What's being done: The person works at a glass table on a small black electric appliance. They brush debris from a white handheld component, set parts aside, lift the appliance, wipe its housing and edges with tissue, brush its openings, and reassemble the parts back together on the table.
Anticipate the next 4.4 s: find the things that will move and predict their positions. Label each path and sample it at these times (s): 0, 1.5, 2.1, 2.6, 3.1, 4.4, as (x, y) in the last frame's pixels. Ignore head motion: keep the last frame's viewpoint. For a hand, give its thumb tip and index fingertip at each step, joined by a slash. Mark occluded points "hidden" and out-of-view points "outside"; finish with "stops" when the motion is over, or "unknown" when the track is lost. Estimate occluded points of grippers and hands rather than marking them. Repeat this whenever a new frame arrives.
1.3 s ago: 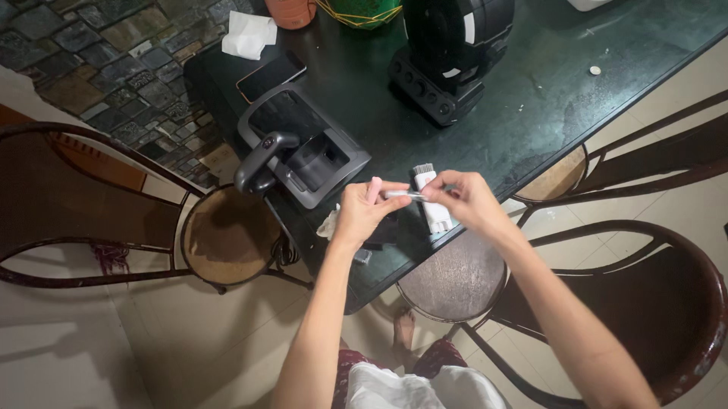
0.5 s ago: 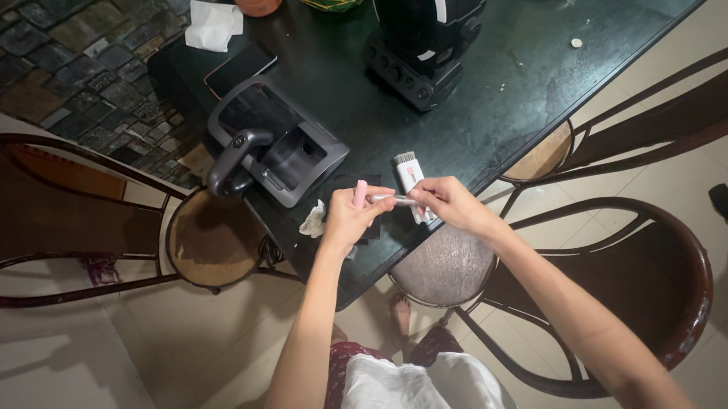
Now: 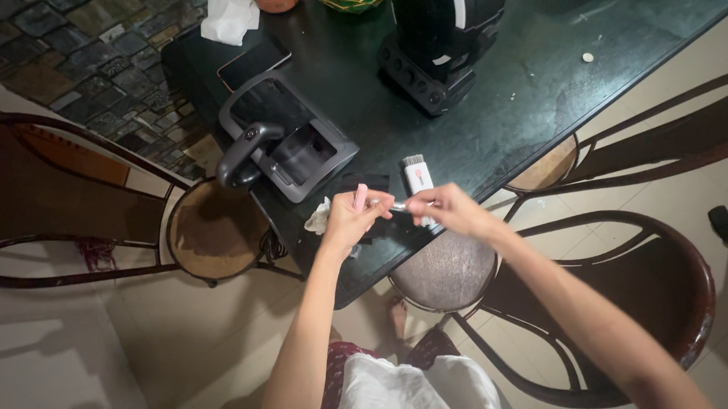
white multi-tool cleaning brush: (420, 185) (421, 194) (408, 188) (397, 188) (412, 201) (406, 200)
pink cleaning pen: (361, 198) (376, 212) (389, 192) (371, 186) (371, 186) (359, 173)
left hand: (385, 195)/(391, 199) (406, 206)/(398, 191) (418, 206)/(399, 165) (400, 190)/(387, 167) (406, 194)/(397, 170) (351, 142)/(362, 124)
right hand: (408, 208)/(403, 210) (418, 207)/(417, 171) (406, 208)/(410, 172) (417, 190)/(414, 170) (441, 180)/(431, 172) (392, 224)/(404, 194)

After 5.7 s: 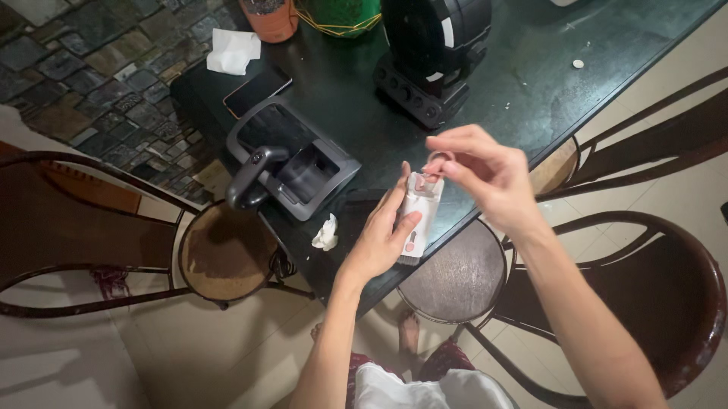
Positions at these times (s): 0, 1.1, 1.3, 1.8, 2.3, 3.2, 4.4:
white multi-tool cleaning brush: (419, 218) (422, 226) (421, 223) (420, 198) (427, 192) (435, 216) (395, 235)
small pink ring puller: (438, 164) (430, 193) (429, 191) (430, 186) (429, 190) hidden hidden
small clear plastic cap: hidden hidden hidden hidden hidden (366, 266) (379, 225)
left hand: (421, 213)/(406, 165) (425, 224)/(420, 173) (424, 219)/(414, 165) (428, 211)/(412, 162) (430, 210)/(419, 163) (381, 272)/(354, 254) (379, 199)/(377, 201)
right hand: (447, 170)/(436, 145) (441, 194)/(433, 177) (436, 195)/(426, 174) (439, 205)/(433, 179) (436, 228)/(471, 163) (425, 234)/(449, 183) (400, 261)/(392, 202)

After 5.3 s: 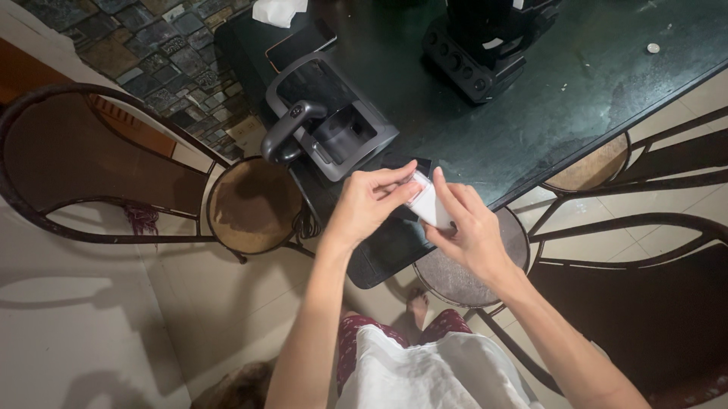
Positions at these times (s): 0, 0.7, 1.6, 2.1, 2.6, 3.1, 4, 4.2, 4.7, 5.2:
white multi-tool cleaning brush: (425, 201) (446, 234) (466, 176) (483, 185) (451, 163) (435, 155) (468, 170) (442, 185) (446, 179) (451, 178)
small clear plastic cap: (415, 184) (439, 203) hidden hidden hidden hidden hidden hidden hidden hidden
glossy black appliance container: (407, 168) (407, 168) (407, 168) (408, 175) (415, 169) (401, 171) (393, 173) (395, 173) (393, 170) (398, 175)
left hand: (416, 188)/(417, 162) (452, 209)/(424, 163) (379, 207)/(366, 190) (419, 210)/(388, 164) (408, 201)/(394, 164) (402, 198)/(392, 166) (366, 161)/(404, 169) (371, 164)/(404, 168) (372, 166)/(404, 178) (376, 172)/(405, 181)
right hand: (429, 227)/(436, 170) (437, 233)/(440, 173) (463, 154)/(488, 142) (504, 168)/(517, 161) (448, 170)/(484, 135) (430, 163)/(453, 130) (449, 186)/(489, 164) (433, 202)/(450, 170) (453, 187)/(476, 146) (452, 197)/(468, 157)

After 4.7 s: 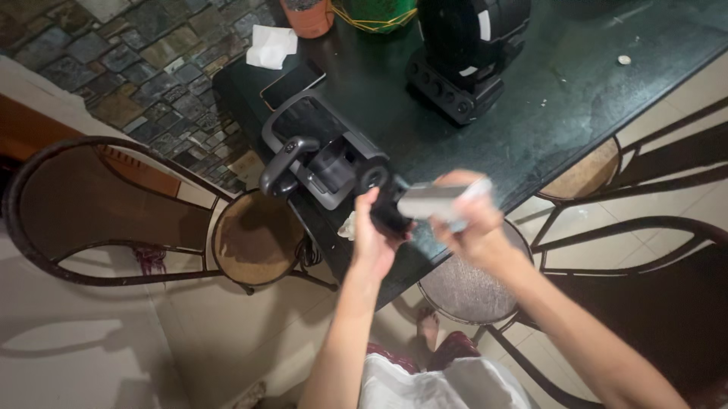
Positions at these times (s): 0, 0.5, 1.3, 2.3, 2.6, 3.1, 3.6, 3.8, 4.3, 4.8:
white multi-tool cleaning brush: (441, 199) (446, 197) (465, 218) (482, 227) (497, 197) (525, 160) (461, 185) (506, 174) (447, 199) (470, 191)
glossy black appliance container: (384, 198) (389, 201) (380, 195) (392, 197) (393, 203) (415, 213) (413, 210) (412, 205) (421, 197) (416, 200)
left hand: (369, 192)/(401, 200) (374, 197)/(403, 204) (350, 206)/(387, 178) (363, 201)/(373, 175) (370, 216)/(381, 187) (414, 252)/(395, 180) (419, 241)/(399, 181) (418, 238)/(399, 180) (430, 230)/(412, 176) (416, 231)/(404, 181)
right hand: (449, 206)/(467, 165) (449, 216)/(461, 176) (449, 226)/(495, 211) (477, 244)/(527, 244) (475, 214)/(486, 189) (512, 172)/(572, 149) (475, 187)/(526, 161) (492, 182)/(540, 155) (447, 208)/(467, 188) (456, 205)/(481, 180)

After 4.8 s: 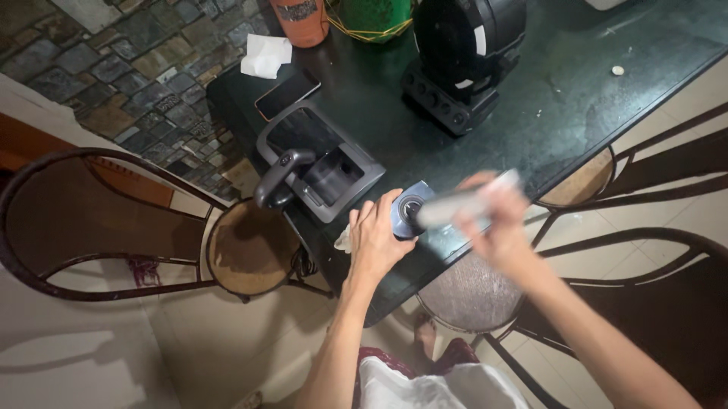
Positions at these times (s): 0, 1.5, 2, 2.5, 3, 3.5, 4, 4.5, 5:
white multi-tool cleaning brush: (466, 201) (468, 193) (311, 150) (314, 157) (290, 131) (255, 107) (415, 124) (449, 191) (439, 179)
glossy black appliance container: (413, 211) (397, 220) (397, 220) (397, 220) (397, 220) (397, 220) (397, 220) (411, 227) (397, 224)
left hand: (413, 239)/(400, 190) (318, 210)/(294, 181) (342, 197)/(332, 162) (353, 197)/(343, 160) (353, 195)/(344, 158) (351, 200)/(338, 162) (343, 191)/(333, 157) (448, 275)/(420, 203) (394, 259)/(397, 201)
right hand: (453, 215)/(478, 191) (468, 201)/(491, 163) (382, 200)/(394, 174) (392, 200)/(391, 177) (399, 183)/(394, 173) (386, 172)/(385, 142) (488, 151)/(523, 101) (488, 205)/(534, 211) (453, 209)/(488, 201)

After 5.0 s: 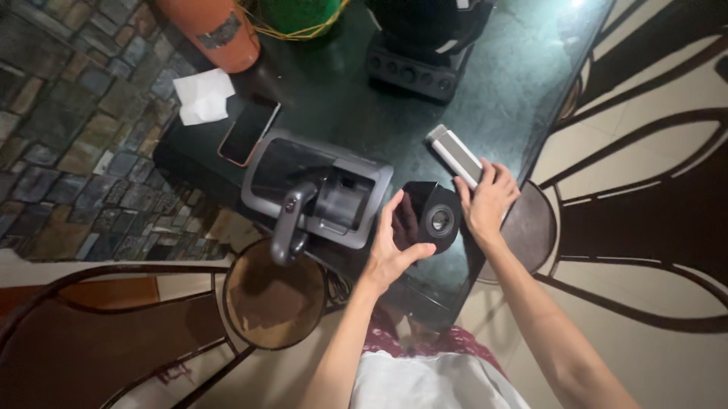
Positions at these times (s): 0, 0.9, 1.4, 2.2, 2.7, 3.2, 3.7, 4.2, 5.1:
glossy black appliance container: (427, 217) (297, 198) (353, 198) (359, 198) (368, 197) (385, 158) (370, 191) (362, 194) (362, 194)
left hand: (432, 250)/(404, 192) (328, 225)/(252, 180) (375, 224)/(333, 172) (309, 198)/(306, 170) (358, 241)/(394, 156) (359, 206)/(334, 149) (364, 236)/(338, 191) (361, 226)/(346, 187) (323, 199)/(318, 185)
right hand: (456, 175)/(486, 154) (461, 175)/(498, 149) (468, 179)/(507, 154) (413, 227)/(424, 207) (381, 237)/(374, 237) (422, 121)/(419, 126) (369, 154)/(375, 159) (394, 132)/(395, 125) (364, 218)/(401, 192)

